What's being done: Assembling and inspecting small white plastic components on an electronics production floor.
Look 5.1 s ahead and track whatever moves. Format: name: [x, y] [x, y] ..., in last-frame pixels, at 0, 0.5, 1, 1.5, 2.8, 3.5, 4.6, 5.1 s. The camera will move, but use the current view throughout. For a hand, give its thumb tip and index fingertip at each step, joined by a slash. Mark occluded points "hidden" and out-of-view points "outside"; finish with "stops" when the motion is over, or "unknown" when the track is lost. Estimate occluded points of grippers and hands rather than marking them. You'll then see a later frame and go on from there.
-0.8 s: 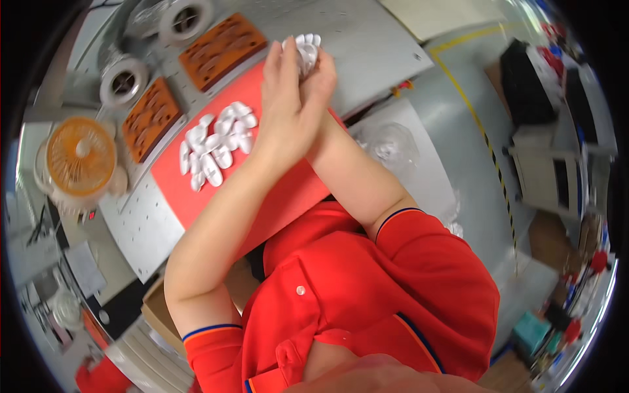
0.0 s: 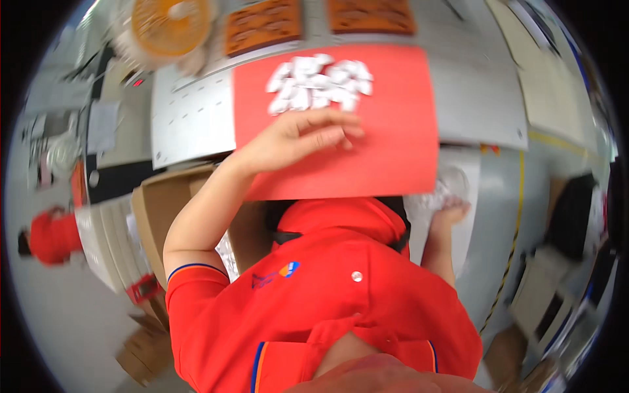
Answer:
white oval plastic shell: hidden [286, 64] [244, 40] [253, 30] [242, 17] stops
white oval plastic shell: hidden [367, 73] [358, 69] [326, 26] [273, 7] stops
white oval plastic shell: hidden [347, 69] [347, 69] [322, 40] [358, 53] [377, 72] outside outside
white oval plastic shell: hidden [281, 102] [281, 102] [281, 102] [280, 97] [253, 82] outside outside
white oval plastic shell: [294, 101] [294, 101] [294, 101] [294, 101] [294, 101] [294, 101] [294, 101] [272, 80]
white oval plastic shell: hidden [348, 96] [348, 96] [348, 96] [348, 96] [348, 96] [348, 96] [369, 73]
left hand: [340, 133]/[356, 123] [287, 67]/[285, 66] [249, 44]/[253, 41] [257, 39]/[258, 32] [290, 106]/[287, 91] [256, 91]/[258, 80] [285, 52]/[289, 41] [275, 90]/[278, 83]
right hand: [465, 202]/[469, 201] [386, 68]/[375, 61] [382, 76]/[370, 74] [336, 33]/[329, 28] [359, 61]/[365, 51] [389, 78]/[378, 66] [364, 85]/[364, 72] [381, 82]/[374, 67]

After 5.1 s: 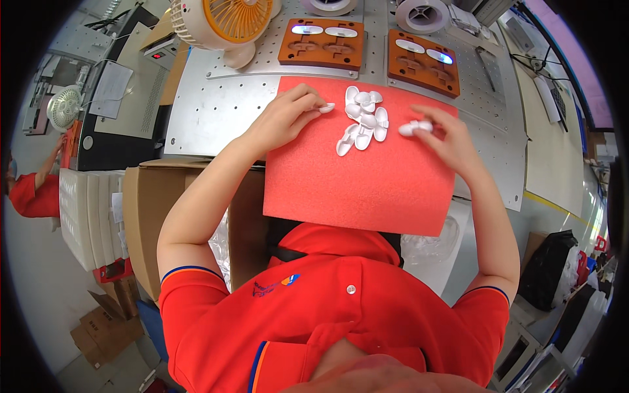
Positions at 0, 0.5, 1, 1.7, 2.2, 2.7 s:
white oval plastic shell: [325, 107] [308, 42] [301, 45] stops
white oval plastic shell: [414, 128] [406, 57] [410, 62] stops
white oval plastic shell: [352, 96] [352, 96] [351, 100] [320, 95] [349, 48] [341, 50]
white oval plastic shell: [372, 97] [372, 97] [371, 98] [402, 106] [410, 104] [434, 73]
white oval plastic shell: hidden hidden hidden [391, 116] [394, 119] [405, 107]
left hand: [319, 115]/[323, 109] [294, 54]/[306, 45] [335, 97]/[356, 88] [322, 100]/[314, 94] [338, 58]/[346, 51] [335, 66]/[344, 53]
right hand: [416, 136]/[414, 121] [411, 70]/[409, 63] [386, 105]/[372, 85] [415, 115]/[409, 101] [410, 119]/[401, 120] [444, 82]/[437, 71]

